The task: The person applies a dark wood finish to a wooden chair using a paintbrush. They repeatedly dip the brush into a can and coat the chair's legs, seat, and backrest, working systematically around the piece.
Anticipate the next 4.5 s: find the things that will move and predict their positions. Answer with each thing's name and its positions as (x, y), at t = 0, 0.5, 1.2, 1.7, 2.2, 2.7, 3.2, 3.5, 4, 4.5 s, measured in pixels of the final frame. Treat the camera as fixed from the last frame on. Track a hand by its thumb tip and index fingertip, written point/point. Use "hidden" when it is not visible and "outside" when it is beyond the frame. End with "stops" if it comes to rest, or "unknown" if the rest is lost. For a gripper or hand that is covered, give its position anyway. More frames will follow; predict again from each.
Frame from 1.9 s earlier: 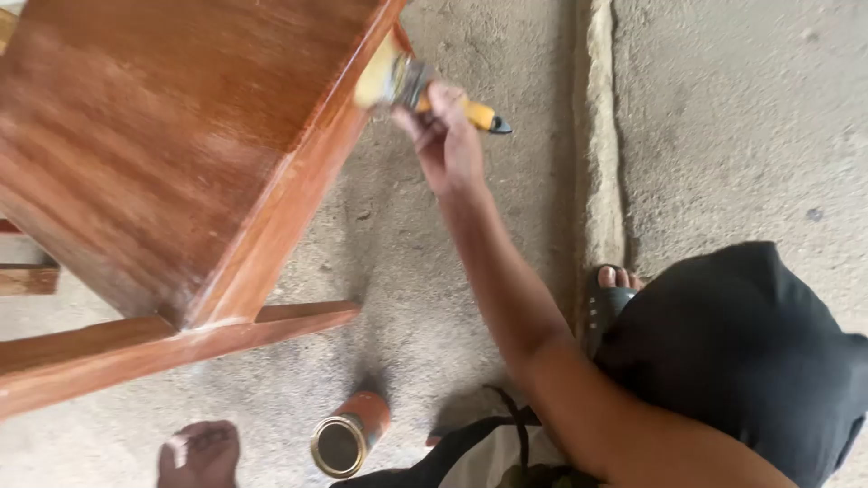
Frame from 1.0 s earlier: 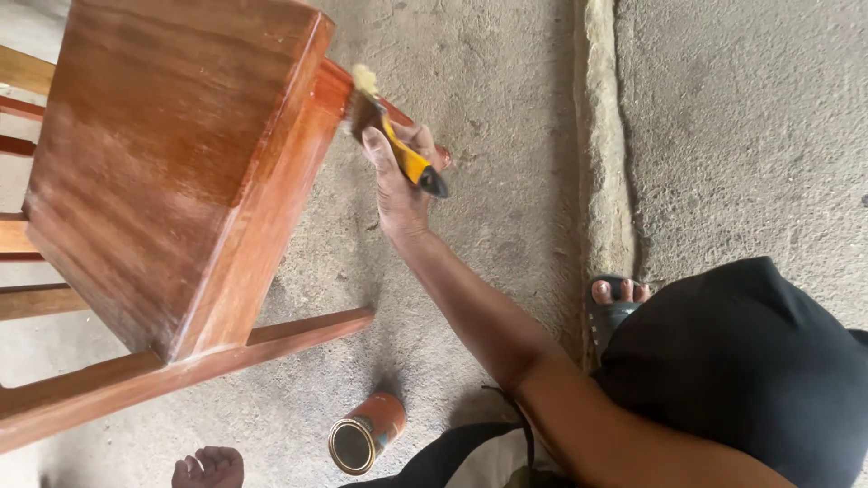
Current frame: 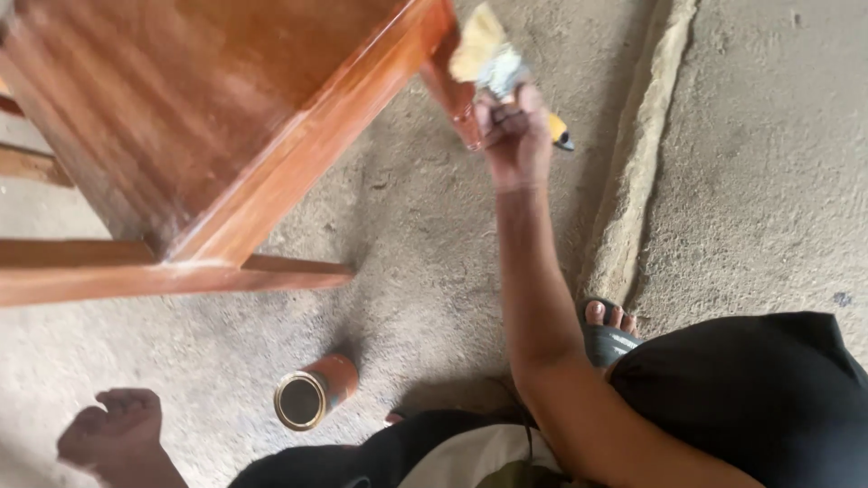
yellow-handled paintbrush: (513, 84) (495, 146) (469, 139) (484, 91) (496, 155) (426, 239) (366, 350) (390, 322) (378, 345) (371, 323)
open orange can of wood finish: (313, 392) (313, 392) (313, 392) (313, 392) (313, 392) (303, 374) (371, 328) (386, 331) (384, 336) (380, 343)
left hand: (83, 416)/(93, 434) (89, 407)/(101, 407) (151, 344)/(152, 340) unknown
right hand: (520, 93)/(515, 89) (501, 139)/(513, 143) (452, 129)/(463, 126) (480, 82)/(510, 75) (480, 153)/(488, 148) (417, 236)/(426, 238) (357, 352)/(362, 344) (380, 332)/(379, 319) (375, 348)/(364, 334) (370, 335)/(371, 325)

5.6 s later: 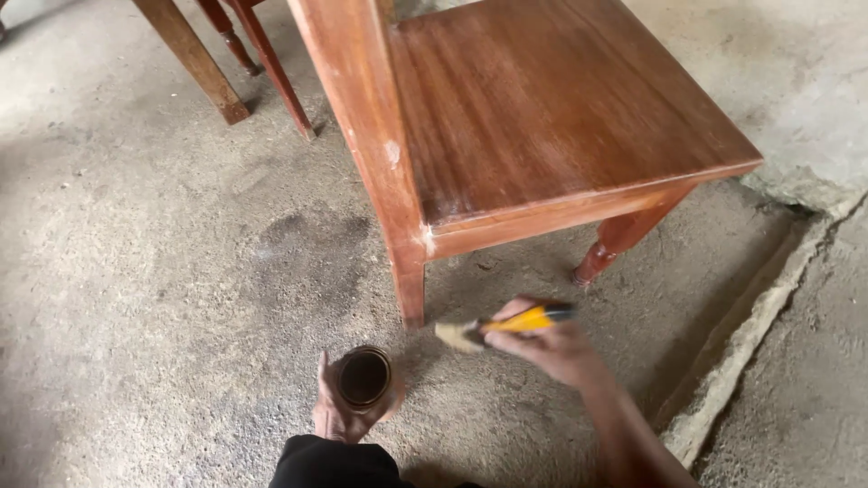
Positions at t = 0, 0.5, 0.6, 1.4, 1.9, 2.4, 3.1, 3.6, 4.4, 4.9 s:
yellow-handled paintbrush: (503, 325) (630, 244) (669, 249) (741, 239) (626, 254) (666, 250) (695, 220) (684, 231) (603, 242) (489, 274)
open orange can of wood finish: (366, 380) (347, 380) (344, 388) (336, 383) stops
left hand: (390, 401)/(333, 352) (362, 472)/(302, 429) (357, 449)/(289, 408) (362, 395)/(375, 348) (335, 375)/(337, 333) (337, 371)/(333, 342) (313, 357)/(307, 330) (331, 357)/(324, 335) (345, 350)/(336, 328) (352, 348)/(339, 323)
right hand: (493, 345)/(493, 340) (625, 242)/(635, 238) (648, 246)/(659, 243) (735, 232)/(755, 240) (608, 248)/(615, 247) (673, 251)/(670, 257) (705, 225)/(698, 212) (699, 236)/(690, 223) (613, 250)/(614, 235) (490, 280)/(494, 276)

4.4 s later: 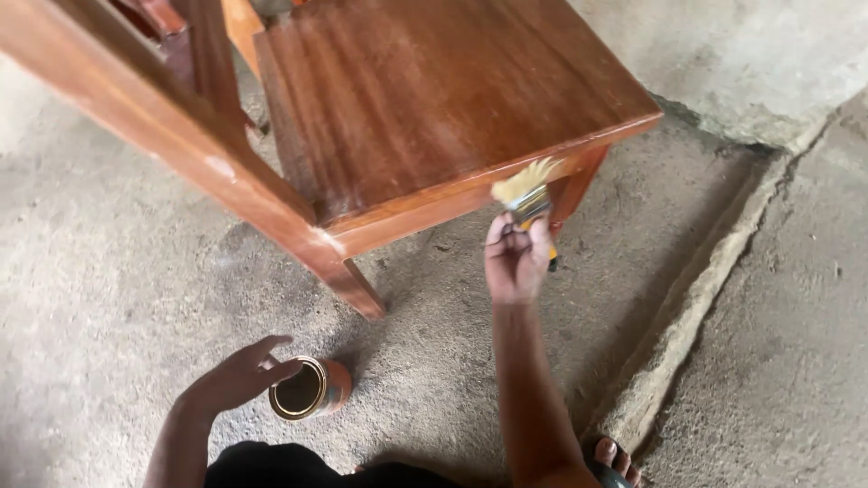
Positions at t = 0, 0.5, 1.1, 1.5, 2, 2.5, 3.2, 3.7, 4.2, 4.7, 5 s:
yellow-handled paintbrush: (533, 213) (421, 265) (501, 260) (364, 324) (367, 306) (365, 298) (400, 284) (354, 238) (355, 127) (435, 170) (400, 153)
right hand: (542, 220)/(544, 203) (423, 272)/(425, 267) (487, 248)/(505, 254) (343, 317)/(360, 312) (343, 294)/(353, 296) (348, 294)/(361, 286) (377, 275)/(401, 272) (347, 253)/(338, 240) (329, 132)/(342, 130) (387, 177)/(397, 181) (371, 162)/(383, 160)

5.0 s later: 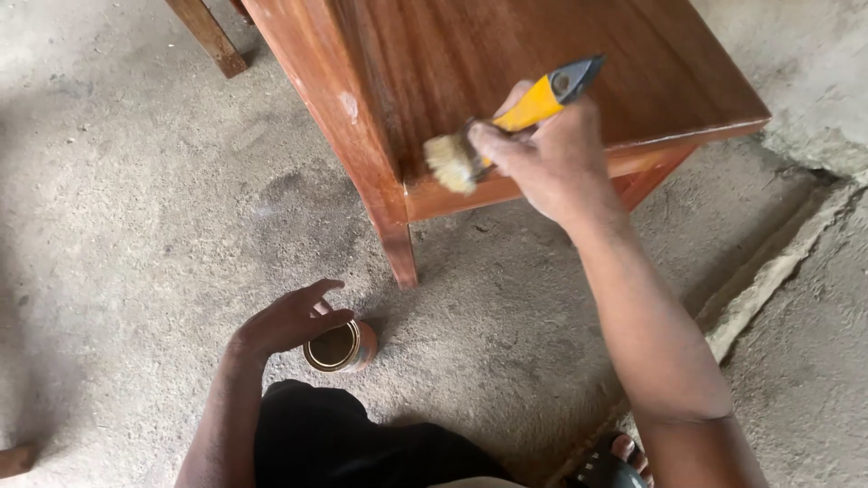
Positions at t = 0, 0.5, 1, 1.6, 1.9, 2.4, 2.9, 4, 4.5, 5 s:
yellow-handled paintbrush: (509, 125) (688, 117) (443, 278) (415, 290) (416, 265) (420, 280) (438, 308) (457, 254) (455, 282) (467, 276)
left hand: (350, 317)/(341, 285) (343, 307)/(334, 281) (344, 311)/(335, 282) (339, 314)/(329, 286) (339, 316)/(329, 287) (339, 315)/(329, 287) (342, 323)/(336, 296) (329, 316)/(335, 301) (294, 298)/(293, 287) (287, 309)/(270, 285)
right hand: (478, 129)/(489, 129) (652, 108)/(667, 111) (424, 260)/(444, 260) (401, 286)/(412, 287) (394, 252)/(411, 255) (404, 272)/(417, 274) (437, 309)/(434, 301) (458, 248)/(458, 248) (449, 271)/(454, 274) (454, 266)/(459, 270)

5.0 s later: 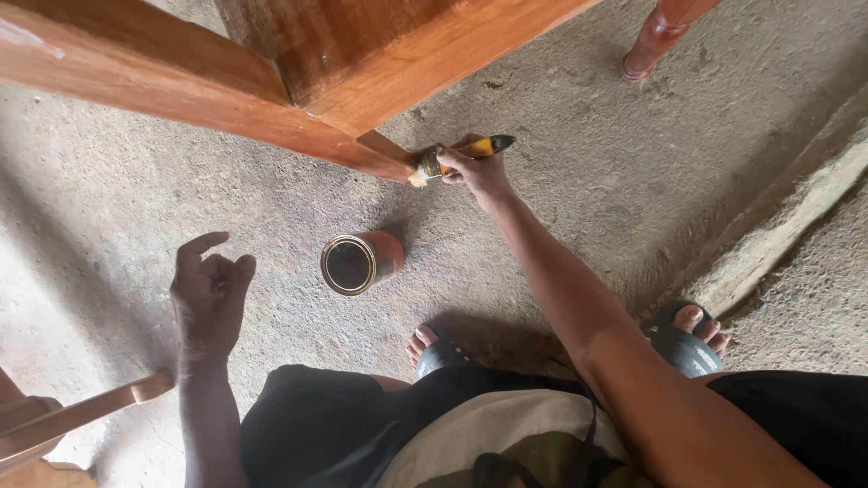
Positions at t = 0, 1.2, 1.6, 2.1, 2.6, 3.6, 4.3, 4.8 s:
yellow-handled paintbrush: (458, 157) (426, 215) (423, 215) (413, 204) (414, 220) (400, 230) (503, 154) (626, 33)
left hand: (255, 259)/(228, 239) (254, 281)/(232, 253) (256, 284)/(240, 259) (267, 284)/(253, 258) (270, 273)/(256, 249) (300, 307)/(296, 279) (317, 268)/(309, 246) (350, 246)/(349, 219)
right hand: (441, 150)/(449, 153) (423, 202)/(426, 209) (422, 207)/(414, 206) (413, 200)/(405, 196) (397, 212)/(414, 215) (373, 218)/(383, 211) (498, 145)/(492, 144) (600, 22)/(613, 18)

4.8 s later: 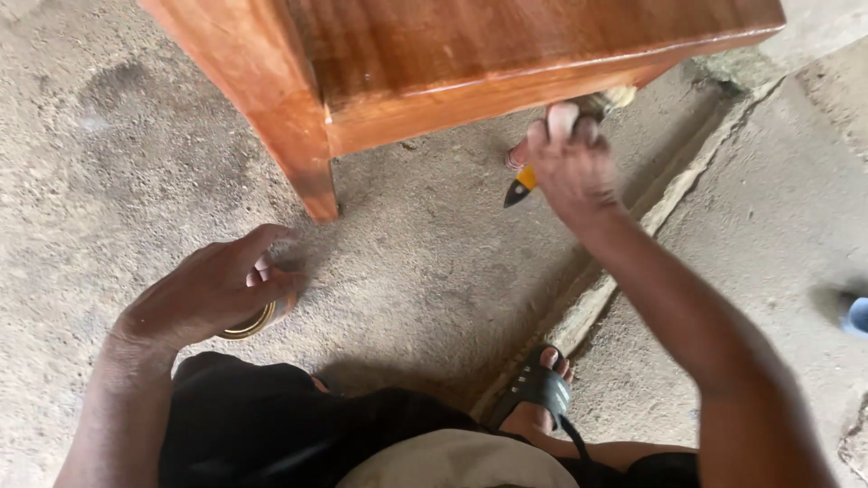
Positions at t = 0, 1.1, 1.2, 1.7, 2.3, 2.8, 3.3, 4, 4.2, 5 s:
yellow-handled paintbrush: (563, 146) (592, 159) (562, 154) (517, 169) (507, 166) (490, 193) (505, 183) (489, 193) (475, 181) (542, 206)
left hand: (312, 278)/(304, 248) (300, 293)/(295, 257) (302, 291)/(295, 260) (303, 294)/(294, 268) (305, 293)/(300, 254) (292, 312)/(287, 272) (266, 315)/(261, 268) (255, 323)/(248, 272) (257, 320)/(251, 269) (243, 325)/(234, 277)
right hand: (546, 132)/(557, 133) (587, 136)/(588, 130) (574, 135)/(575, 124) (530, 152)/(527, 146) (500, 162)/(508, 149) (489, 180)/(492, 175) (509, 169)/(506, 164) (479, 191)/(479, 180) (471, 182)/(473, 168) (533, 193)/(539, 190)

